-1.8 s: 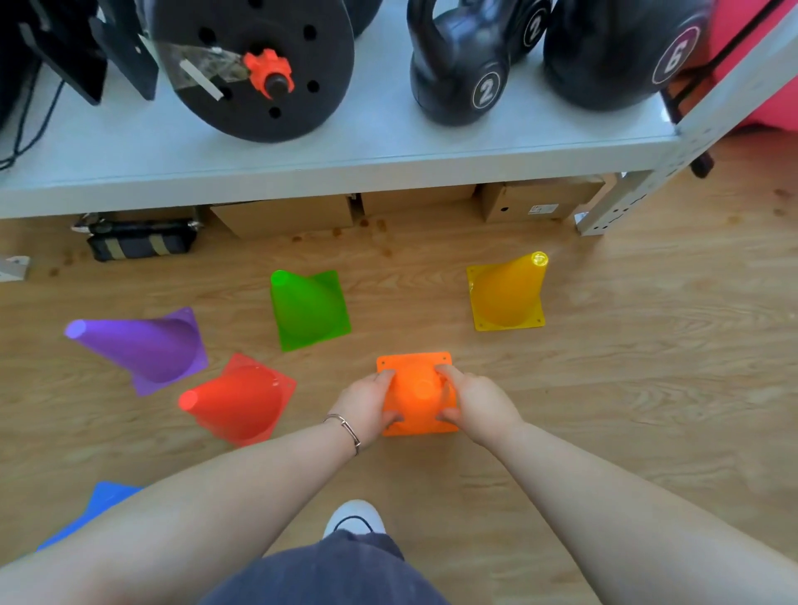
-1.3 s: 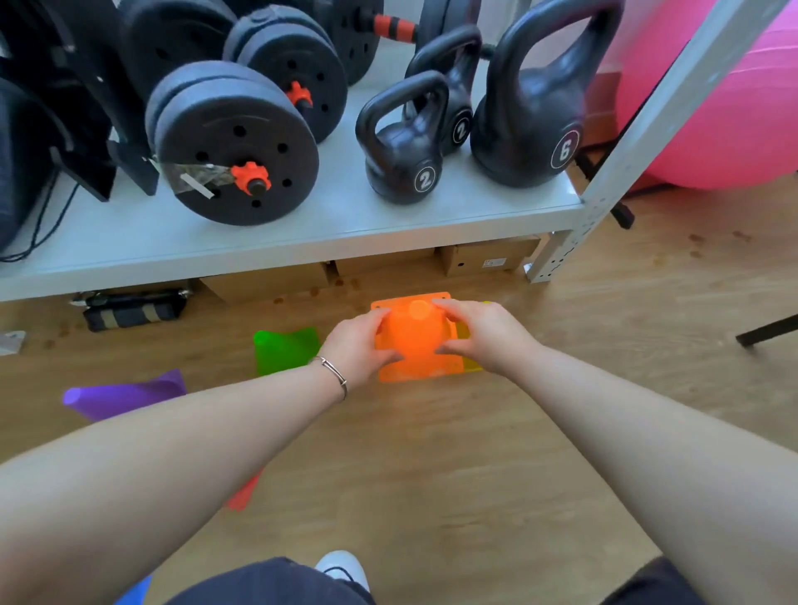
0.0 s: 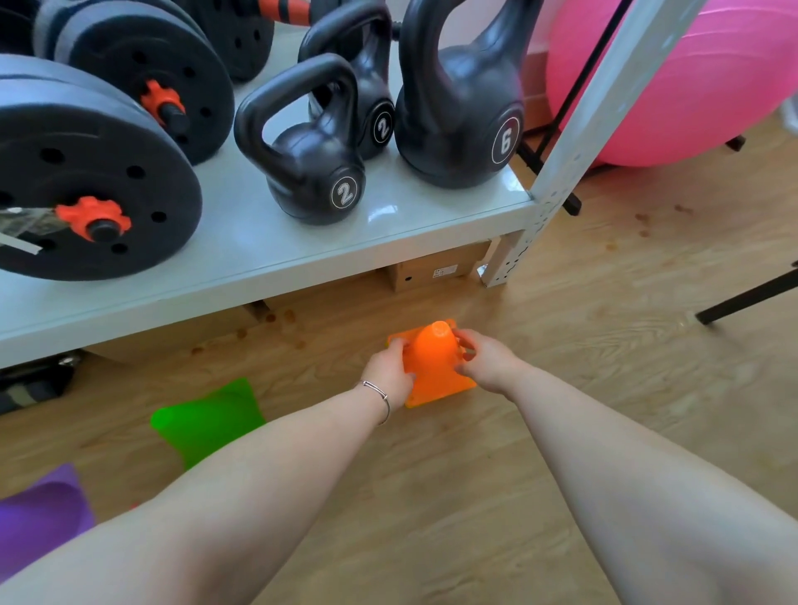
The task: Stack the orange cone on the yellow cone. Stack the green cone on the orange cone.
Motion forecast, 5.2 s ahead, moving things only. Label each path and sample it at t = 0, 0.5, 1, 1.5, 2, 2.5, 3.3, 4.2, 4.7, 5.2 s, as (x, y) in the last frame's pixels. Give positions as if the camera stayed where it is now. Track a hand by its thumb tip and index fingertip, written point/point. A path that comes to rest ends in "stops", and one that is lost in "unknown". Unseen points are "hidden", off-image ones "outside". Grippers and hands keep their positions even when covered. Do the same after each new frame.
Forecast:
orange cone: (434, 362) (428, 367) (367, 431) (345, 456) (331, 481) (331, 481) (331, 481) (331, 481) hidden hidden
green cone: (207, 423) (207, 423) (207, 423) (207, 423) (207, 423) (207, 423) (199, 434) (305, 445) (341, 464) (339, 461)
left hand: (413, 377)/(409, 342) (406, 394)/(404, 345) (361, 470)/(339, 414) (327, 491)/(322, 439) (282, 490)/(290, 428) (170, 505)/(157, 465) (176, 458)/(165, 438) (305, 452)/(280, 409) (341, 477)/(327, 436) (343, 475)/(329, 433)
right hand: (458, 369)/(454, 330) (463, 371)/(454, 343) (420, 447)/(400, 409) (405, 449)/(379, 420) (393, 417)/(380, 406) (259, 390)/(249, 379) (205, 437)/(221, 394) (326, 441)/(327, 378) (364, 474)/(366, 424) (366, 472)/(373, 425)

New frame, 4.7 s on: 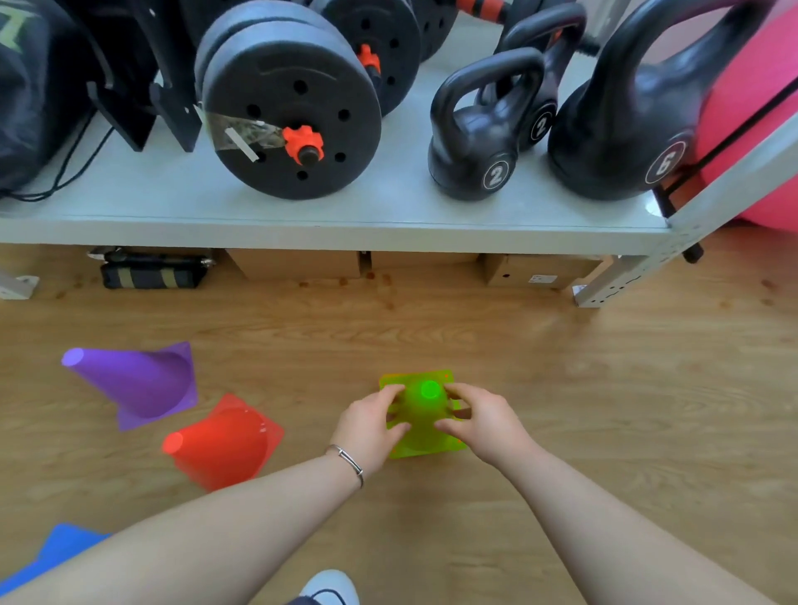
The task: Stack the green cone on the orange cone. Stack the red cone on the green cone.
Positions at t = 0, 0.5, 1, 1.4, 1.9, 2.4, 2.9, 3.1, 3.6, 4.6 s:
green cone: (423, 410) (419, 409) (422, 406) (401, 404) stops
red cone: (224, 443) (224, 443) (224, 443) (224, 443) (224, 443) (224, 443) (206, 458) (211, 456) (237, 426) (432, 390)
left hand: (411, 426)/(406, 388) (410, 426)/(405, 387) (411, 423)/(407, 383) (381, 432)/(384, 379) (251, 384)/(229, 328) (123, 486)/(90, 439) (204, 490)/(182, 464) (210, 485)/(185, 460) (226, 451)/(210, 412) (413, 396)/(410, 351)
right hand: (434, 429)/(443, 389) (432, 430)/(445, 394) (444, 426)/(451, 387) (465, 424)/(459, 398) (413, 317)/(411, 291) (249, 410)/(234, 387) (229, 437)/(209, 406) (240, 441)/(227, 407) (264, 430)/(258, 393) (458, 392)/(456, 354)

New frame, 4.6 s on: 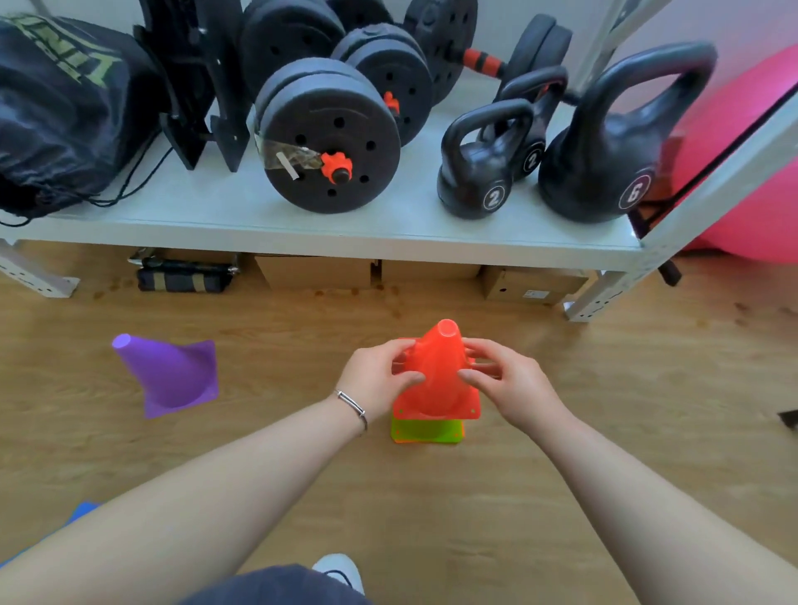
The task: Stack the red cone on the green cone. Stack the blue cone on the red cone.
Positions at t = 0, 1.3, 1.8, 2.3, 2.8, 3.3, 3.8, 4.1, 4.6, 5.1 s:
red cone: (438, 373) (427, 400) (410, 398) stops
blue cone: (82, 511) (82, 511) (82, 511) (82, 511) (82, 511) (82, 511) (84, 566) (114, 535) (194, 455) (350, 337)
left hand: (421, 380)/(418, 342) (416, 409)/(411, 382) (357, 396)/(350, 349) (177, 384)/(151, 333) outside outside outside/(6, 594) (77, 578)/(43, 548) (150, 482)/(136, 447) (318, 350)/(307, 308)
right hand: (460, 375)/(458, 343) (446, 413)/(449, 385) (462, 370)/(459, 344) (337, 347)/(328, 319) (211, 425)/(188, 397) (94, 527)/(70, 500) (91, 553)/(63, 530) (118, 537)/(92, 520) (182, 468)/(166, 426) (355, 343)/(345, 289)

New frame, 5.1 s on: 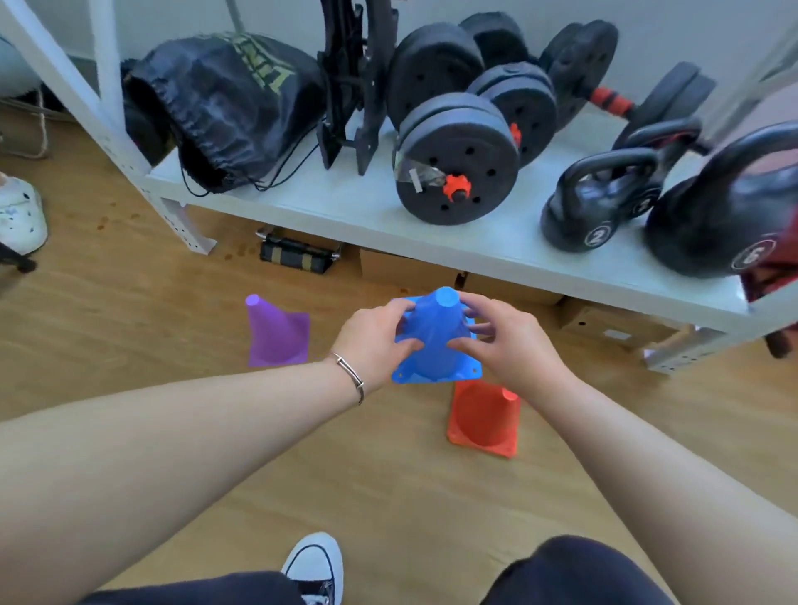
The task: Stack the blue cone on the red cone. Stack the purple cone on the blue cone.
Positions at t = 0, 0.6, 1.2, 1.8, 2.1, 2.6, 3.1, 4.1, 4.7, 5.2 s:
blue cone: (438, 337) (496, 403) (497, 416) (500, 416) (497, 408) stops
purple cone: (274, 334) (274, 334) (274, 334) (274, 334) (274, 334) (274, 334) (274, 334) (278, 335) (289, 336) (333, 340)
left hand: (418, 342)/(413, 305) (478, 401)/(480, 371) (478, 415)/(479, 391) (479, 413)/(474, 387) (457, 387)/(460, 340) (376, 323)/(373, 270) (233, 351)/(208, 307) (260, 336)/(255, 318) (270, 342)/(269, 315) (317, 341)/(320, 312)
right hand: (452, 344)/(451, 296) (509, 406)/(514, 373) (507, 424)/(512, 395) (509, 425)/(513, 392) (529, 395)/(530, 362) (457, 328)/(472, 291) (335, 322)/(342, 287) (279, 328)/(287, 315) (289, 330)/(295, 314) (339, 334)/(341, 315)

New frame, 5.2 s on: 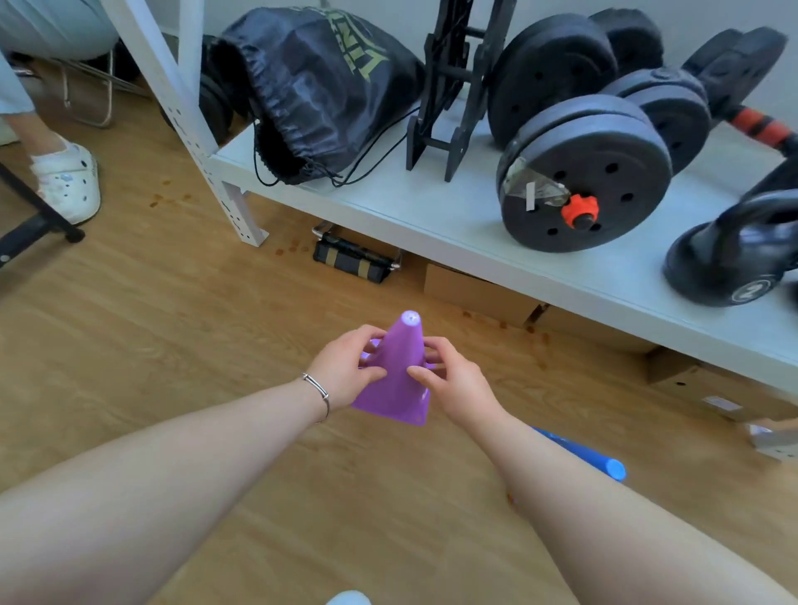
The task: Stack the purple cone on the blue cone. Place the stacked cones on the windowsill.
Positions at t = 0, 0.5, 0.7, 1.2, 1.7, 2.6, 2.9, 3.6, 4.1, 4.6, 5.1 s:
purple cone: (399, 371) (552, 377) (622, 400) (619, 472) (585, 485) (576, 507) (562, 501) (544, 495) (546, 497) (597, 472) outside
left hand: (383, 371)/(389, 337) (541, 380)/(543, 338) (613, 404)/(611, 361) (614, 477)/(608, 439) (575, 489)/(571, 454) (564, 515)/(567, 470) (536, 485)/(535, 458) (504, 474)/(497, 480) (508, 476)/(508, 480) (537, 460)/(555, 459) (715, 441)/(774, 500)
right hand: (411, 368)/(414, 344) (584, 382)/(582, 351) (659, 409)/(658, 375) (648, 482)/(646, 446) (609, 500)/(608, 464) (590, 527)/(599, 490) (609, 512)/(596, 489) (589, 508)/(576, 509) (586, 512)/(574, 517) (661, 505)/(641, 470) outside

